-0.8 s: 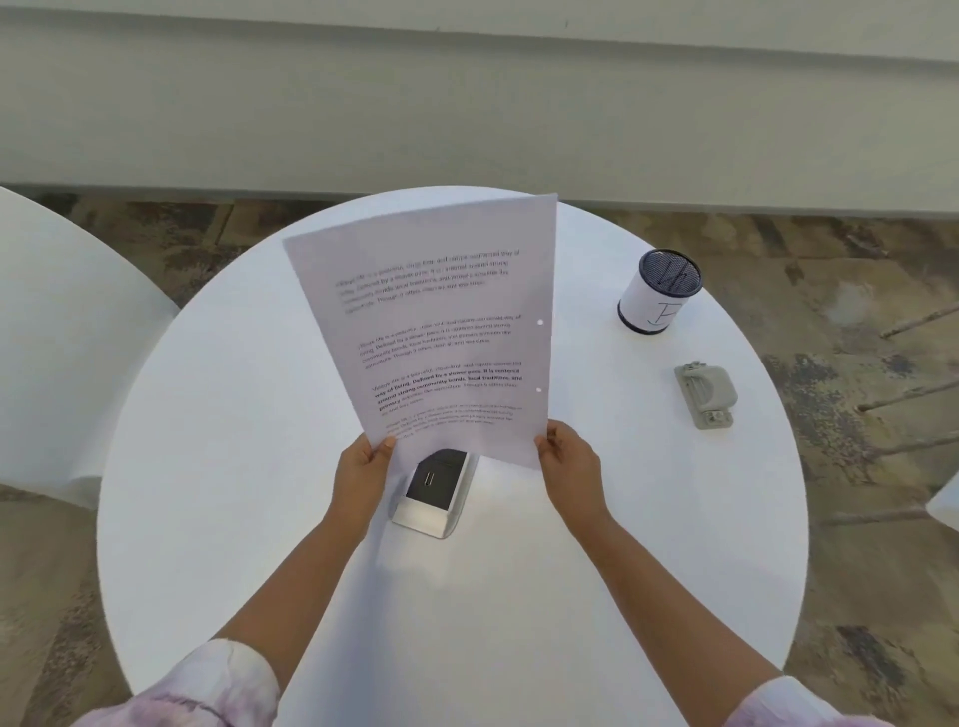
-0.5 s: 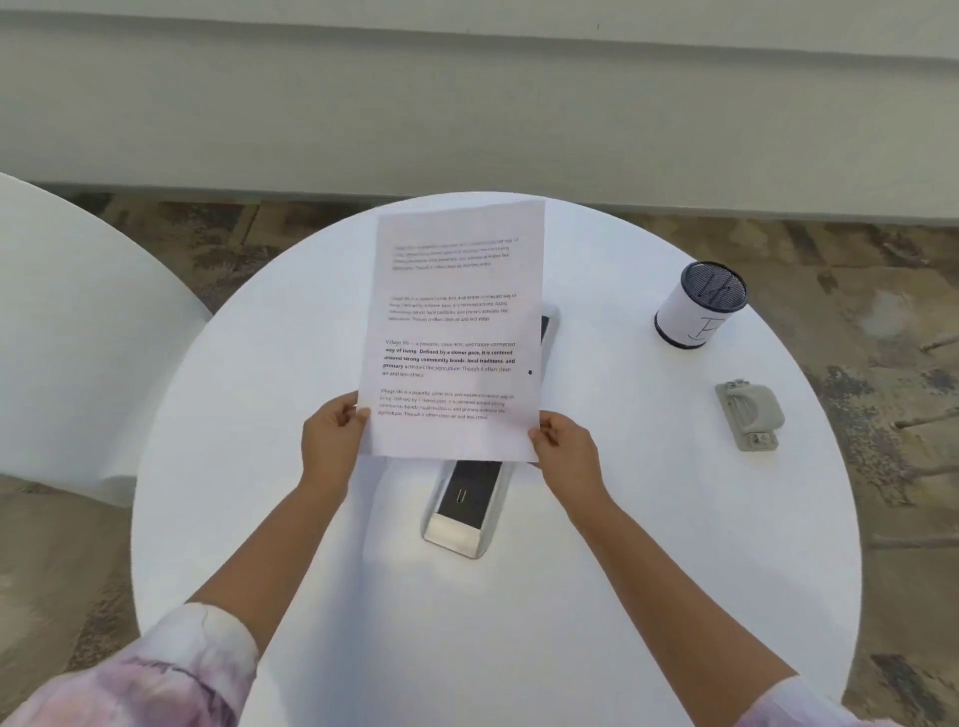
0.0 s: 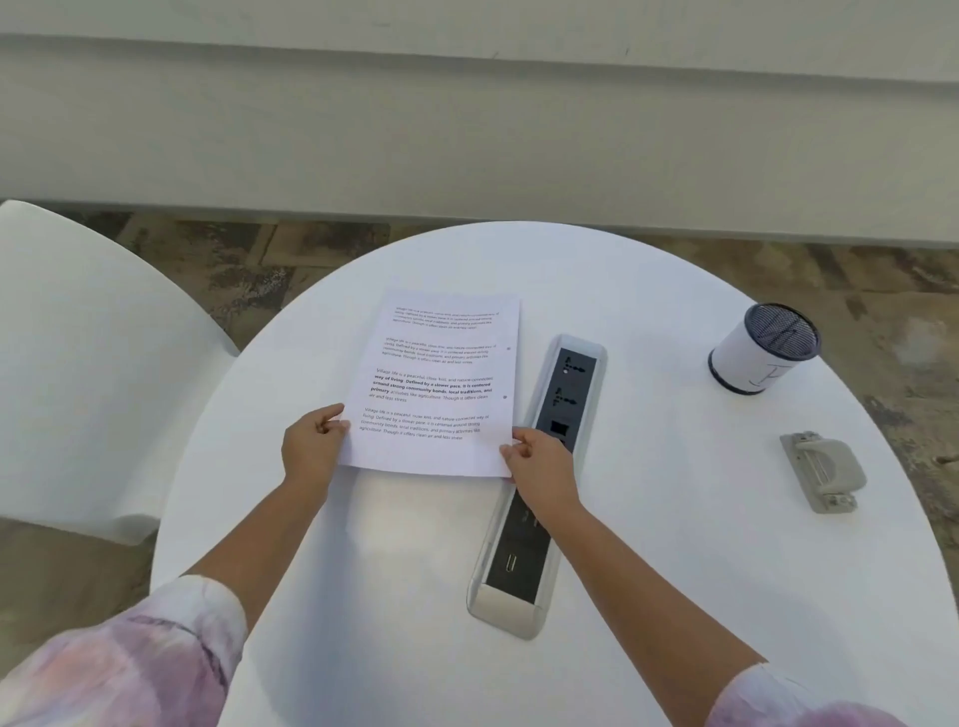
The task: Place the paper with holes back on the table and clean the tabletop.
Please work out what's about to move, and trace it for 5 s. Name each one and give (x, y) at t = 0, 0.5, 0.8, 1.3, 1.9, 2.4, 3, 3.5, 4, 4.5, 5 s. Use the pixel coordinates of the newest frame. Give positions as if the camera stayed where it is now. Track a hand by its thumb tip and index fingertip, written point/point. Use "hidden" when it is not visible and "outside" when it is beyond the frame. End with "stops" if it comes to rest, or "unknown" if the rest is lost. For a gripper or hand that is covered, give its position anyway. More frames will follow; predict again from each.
printed paper with punched holes: (436, 384) (408, 347) (403, 341) stops
left hand: (342, 424)/(342, 407) (320, 386)/(316, 375) (316, 377)/(307, 369) (338, 424)/(319, 403) (507, 524)/(479, 457) (661, 610)/(621, 527) (679, 633)/(634, 558) (637, 580)/(611, 530) (633, 555)/(615, 506) stops
right hand: (508, 445)/(505, 432) (490, 392)/(474, 386) (481, 394)/(473, 384) (523, 432)/(513, 418) (631, 536)/(621, 491) (754, 669)/(759, 611) (831, 679)/(813, 595) (820, 624)/(795, 552) (786, 548)/(767, 503) (757, 516)/(756, 499) (759, 508)/(755, 508)

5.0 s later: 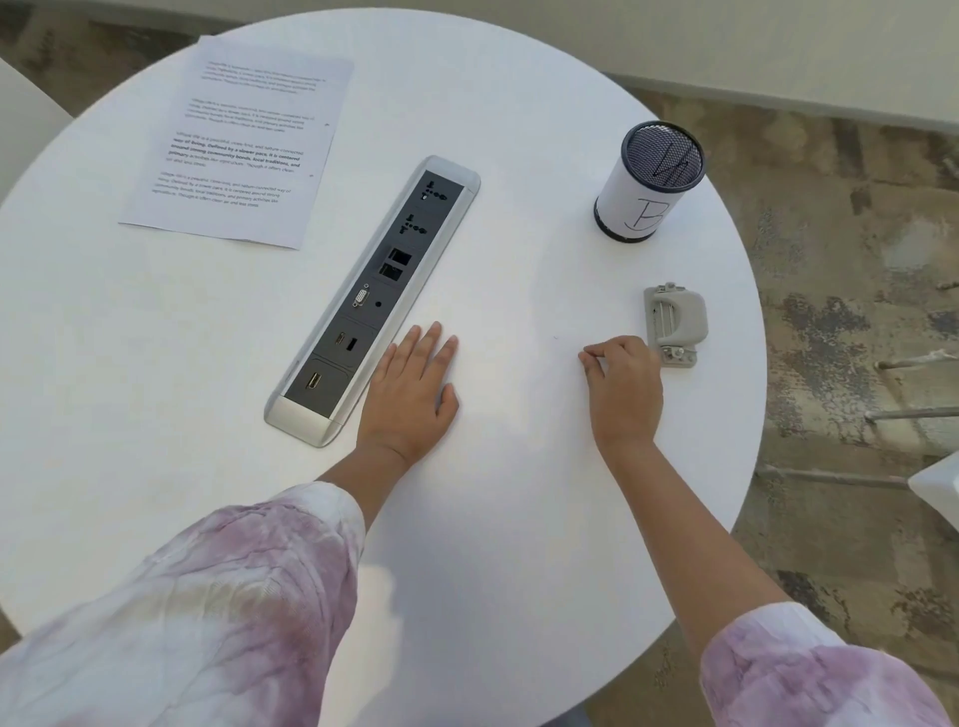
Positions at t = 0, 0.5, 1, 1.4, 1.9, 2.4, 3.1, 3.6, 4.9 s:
tiny white paper scrap: (583, 354) (615, 351) (703, 203) (684, 127) (683, 133) hidden hidden hidden hidden
tiny white paper scrap: (556, 339) (556, 339) hidden hidden hidden hidden (549, 338) (583, 302) (665, 142)
right hand: (591, 353)/(591, 355) (622, 352)/(615, 357) (707, 202)/(691, 209) (688, 124)/(676, 139) (693, 126)/(683, 137) (600, 280)/(593, 269) (558, 335)/(559, 341) (588, 303)/(584, 305) (671, 133)/(667, 154)

